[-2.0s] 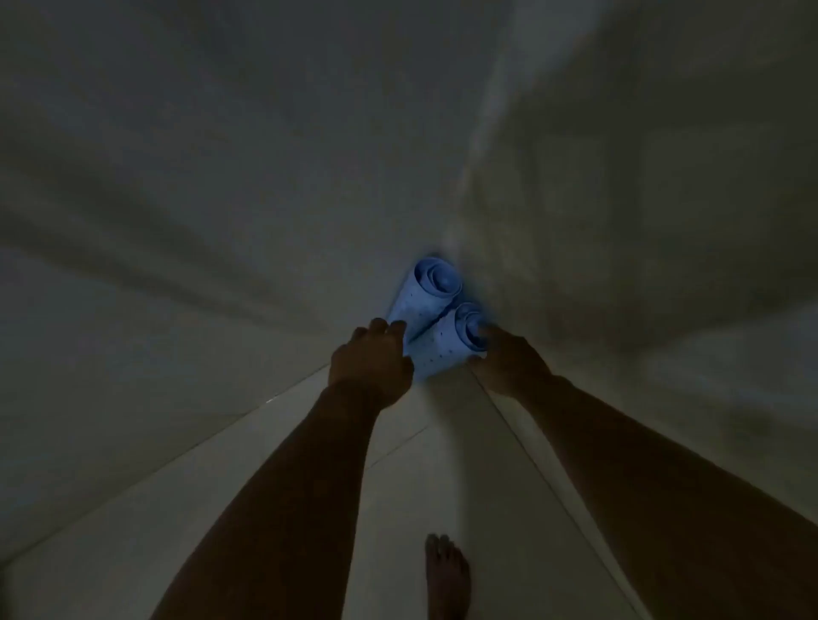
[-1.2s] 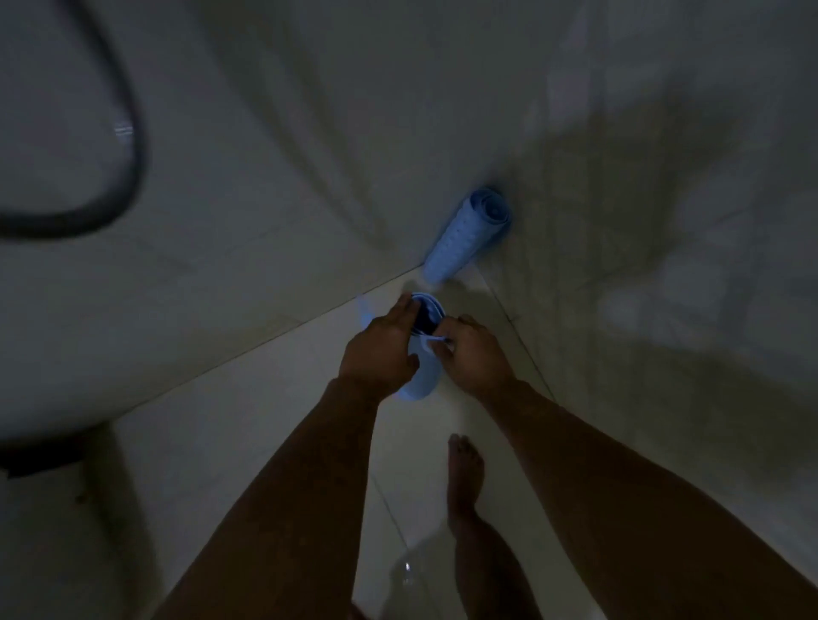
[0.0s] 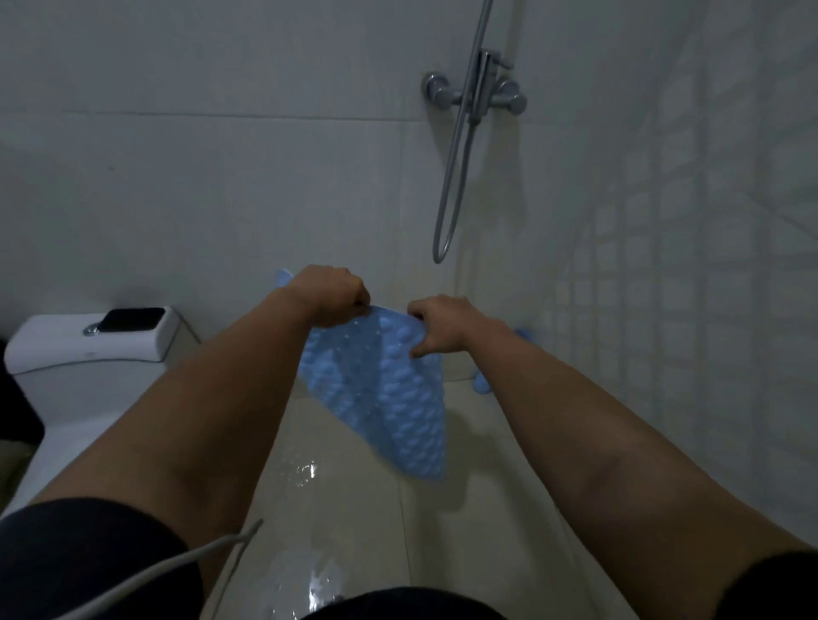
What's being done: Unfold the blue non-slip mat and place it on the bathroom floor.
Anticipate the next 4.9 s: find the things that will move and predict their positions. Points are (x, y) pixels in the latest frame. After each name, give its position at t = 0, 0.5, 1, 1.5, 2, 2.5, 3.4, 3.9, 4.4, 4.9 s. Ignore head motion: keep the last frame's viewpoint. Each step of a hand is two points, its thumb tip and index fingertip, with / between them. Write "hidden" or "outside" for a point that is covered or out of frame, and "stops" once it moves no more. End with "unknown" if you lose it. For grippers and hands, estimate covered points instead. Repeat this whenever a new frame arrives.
blue non-slip bath mat: (377, 377) (387, 429) (364, 434) (361, 486) (350, 483) (362, 476) stops
left hand: (370, 304)/(365, 303) (355, 364)/(350, 363) (304, 392)/(302, 393) (284, 462)/(285, 468) (301, 443)/(299, 434) (337, 490)/(321, 470) (343, 478)/(327, 456) (331, 465)/(319, 450) (325, 458)/(311, 440) (326, 455)/(312, 438)
right hand: (410, 354)/(418, 331) (492, 434)/(490, 431) (470, 430)/(472, 438) (444, 475)/(446, 482) (392, 426)/(400, 419) (361, 480)/(382, 459) (363, 466)/(386, 447) (363, 465)/(385, 447) (363, 461)/(386, 442) (363, 456)/(386, 438)

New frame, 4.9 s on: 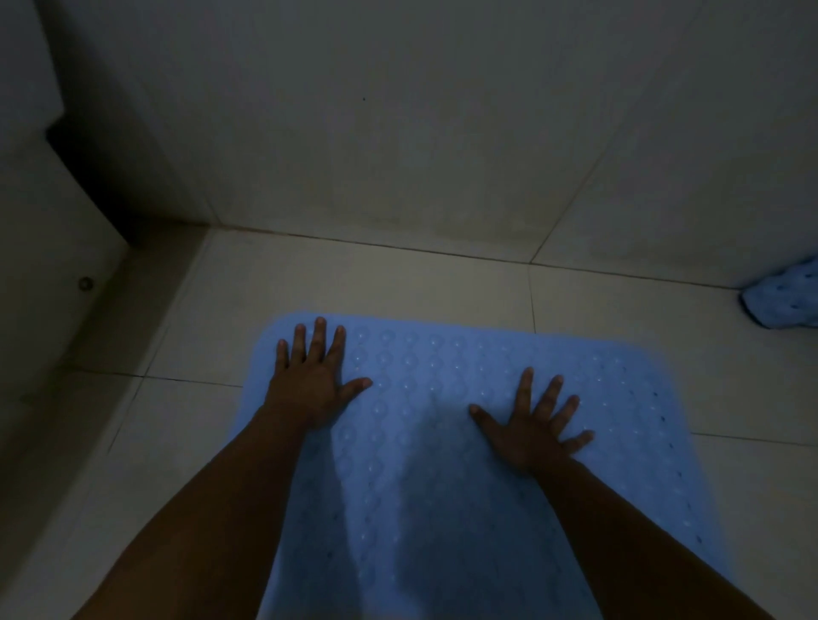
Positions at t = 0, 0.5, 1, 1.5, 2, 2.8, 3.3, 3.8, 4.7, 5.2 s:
left hand: (368, 376)/(339, 325) (355, 377)/(320, 323) (347, 371)/(315, 327) (335, 361)/(318, 327) (298, 352)/(288, 331) (290, 356)/(279, 328) (405, 365)/(392, 327) (438, 378)/(416, 337) (399, 342)/(396, 315) (410, 352)/(400, 325)
right hand: (468, 405)/(530, 372) (469, 405)/(531, 370) (462, 388)/(504, 354) (397, 342)/(416, 316) (326, 363)/(358, 326) (311, 367)/(354, 326) (432, 319)/(437, 304) (477, 351)/(477, 333) (433, 365)/(452, 335) (422, 383)/(453, 343)

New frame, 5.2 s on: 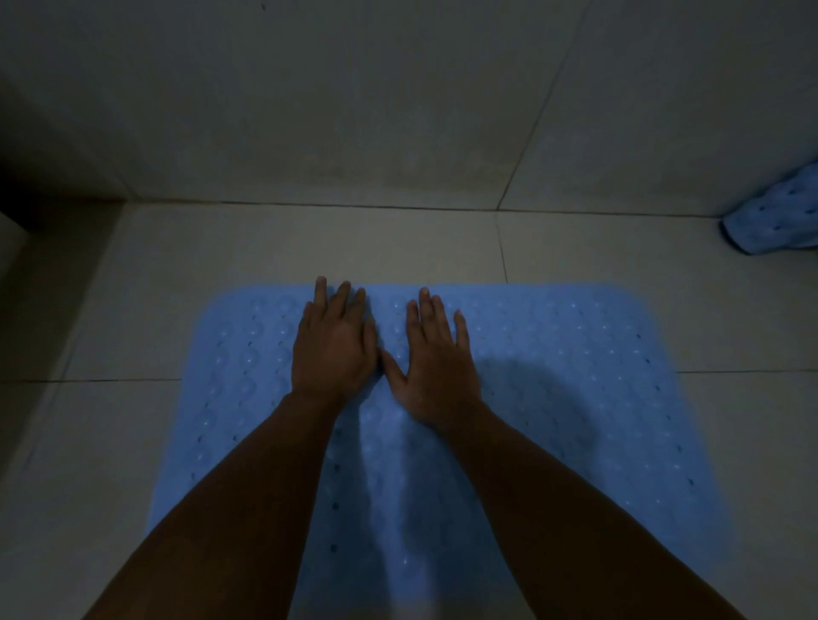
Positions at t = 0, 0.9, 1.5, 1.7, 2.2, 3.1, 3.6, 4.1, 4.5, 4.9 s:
left hand: (367, 319)/(355, 290) (423, 323)/(410, 286) (502, 347)/(473, 304) (506, 349)/(468, 301) (480, 310)/(461, 302) (457, 310)/(440, 284) (523, 320)/(510, 281) (605, 371)/(565, 312) (613, 375)/(566, 306) (599, 349)/(562, 307)
right hand: (385, 352)/(417, 304) (474, 277)/(470, 262) (533, 309)/(527, 295) (540, 320)/(534, 306) (502, 320)/(509, 289) (473, 345)/(508, 297) (559, 272)/(564, 256) (624, 328)/(616, 324) (635, 345)/(627, 339) (625, 314)/(616, 295)

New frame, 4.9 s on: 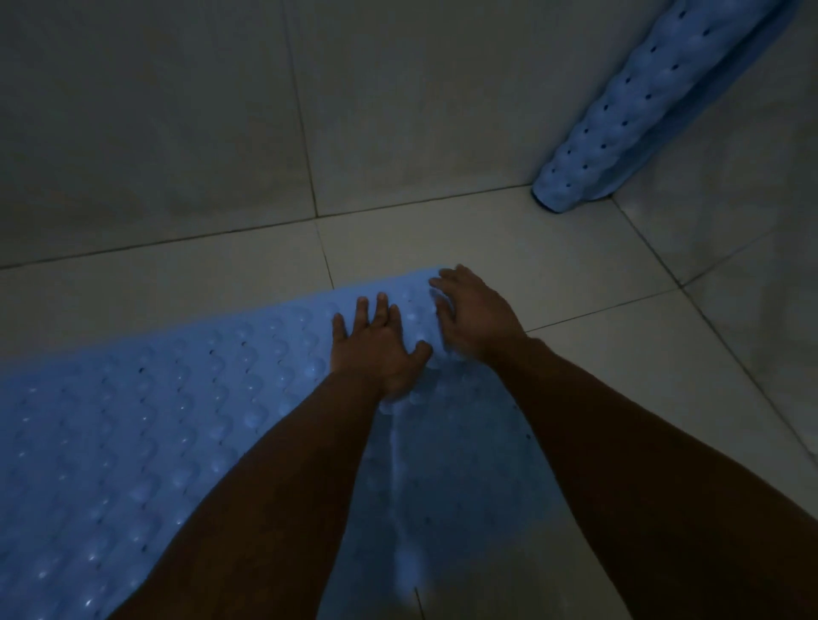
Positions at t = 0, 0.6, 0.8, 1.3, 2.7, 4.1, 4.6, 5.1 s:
left hand: (424, 336)/(392, 302) (372, 315)/(361, 289) (373, 306)/(361, 284) (355, 310)/(340, 286) (483, 382)/(454, 333) (286, 388)/(277, 350) (330, 386)/(318, 343) (376, 405)/(348, 359)
right hand: (438, 296)/(434, 278) (399, 332)/(424, 289) (396, 334)/(422, 289) (404, 306)/(428, 277) (482, 286)/(474, 295) (359, 387)/(381, 341) (361, 337)/(377, 311) (397, 352)/(409, 347)

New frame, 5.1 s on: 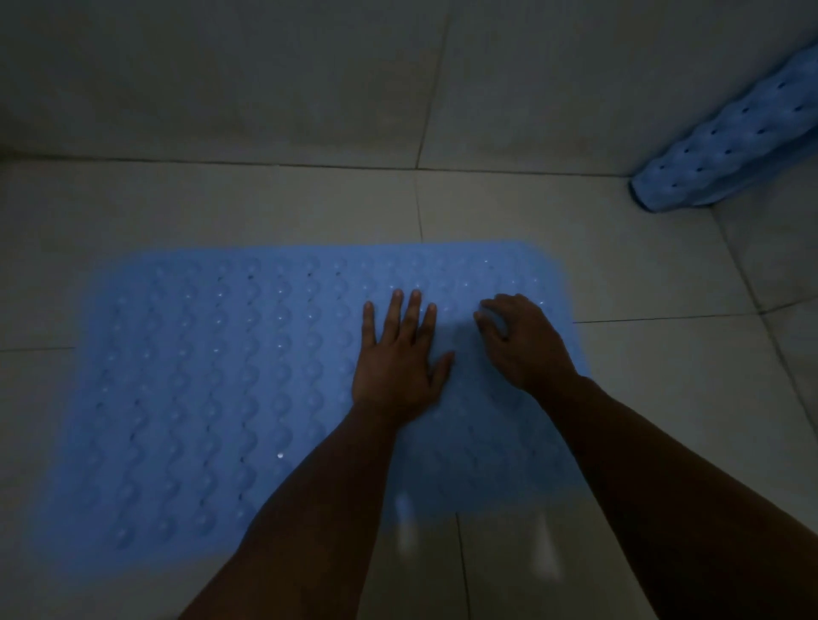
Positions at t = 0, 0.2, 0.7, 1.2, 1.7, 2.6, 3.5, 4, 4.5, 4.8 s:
left hand: (448, 355)/(427, 309) (448, 362)/(426, 308) (337, 332)/(333, 303) (286, 320)/(277, 288) (322, 344)/(313, 307) (376, 363)/(347, 308) (164, 346)/(159, 316) (246, 363)/(225, 320) (259, 371)/(222, 313) (227, 348)/(212, 312)
right hand: (479, 312)/(484, 310) (478, 322)/(483, 313) (379, 324)/(389, 292) (334, 350)/(375, 302) (352, 305)/(378, 286) (375, 310)/(380, 315) (222, 361)/(267, 305) (249, 314)/(268, 283) (269, 312)/(282, 295) (241, 311)/(250, 290)

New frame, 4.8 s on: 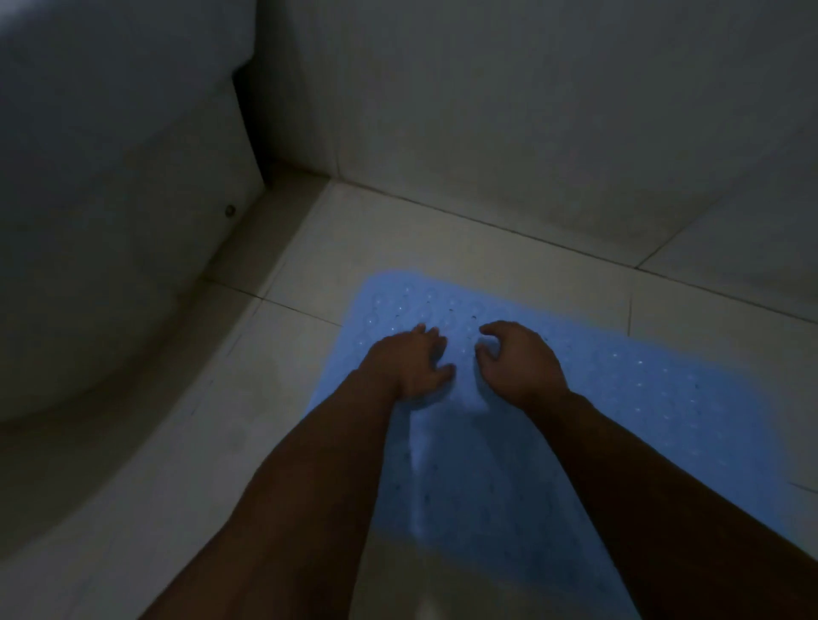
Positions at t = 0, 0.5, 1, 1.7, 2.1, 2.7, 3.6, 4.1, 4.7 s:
left hand: (453, 369)/(441, 333) (340, 340)/(340, 307) (330, 337)/(328, 310) (404, 355)/(379, 314) (409, 359)/(380, 312) (410, 410)/(392, 354) (366, 355)/(367, 335) (352, 353)/(350, 322) (459, 409)/(455, 367)
right hand: (479, 345)/(482, 329) (363, 358)/(397, 322) (349, 365)/(398, 322) (426, 334)/(426, 318) (444, 325)/(445, 310) (464, 328)/(465, 314) (382, 402)/(402, 366) (356, 417)/(409, 367) (516, 380)/(510, 367)

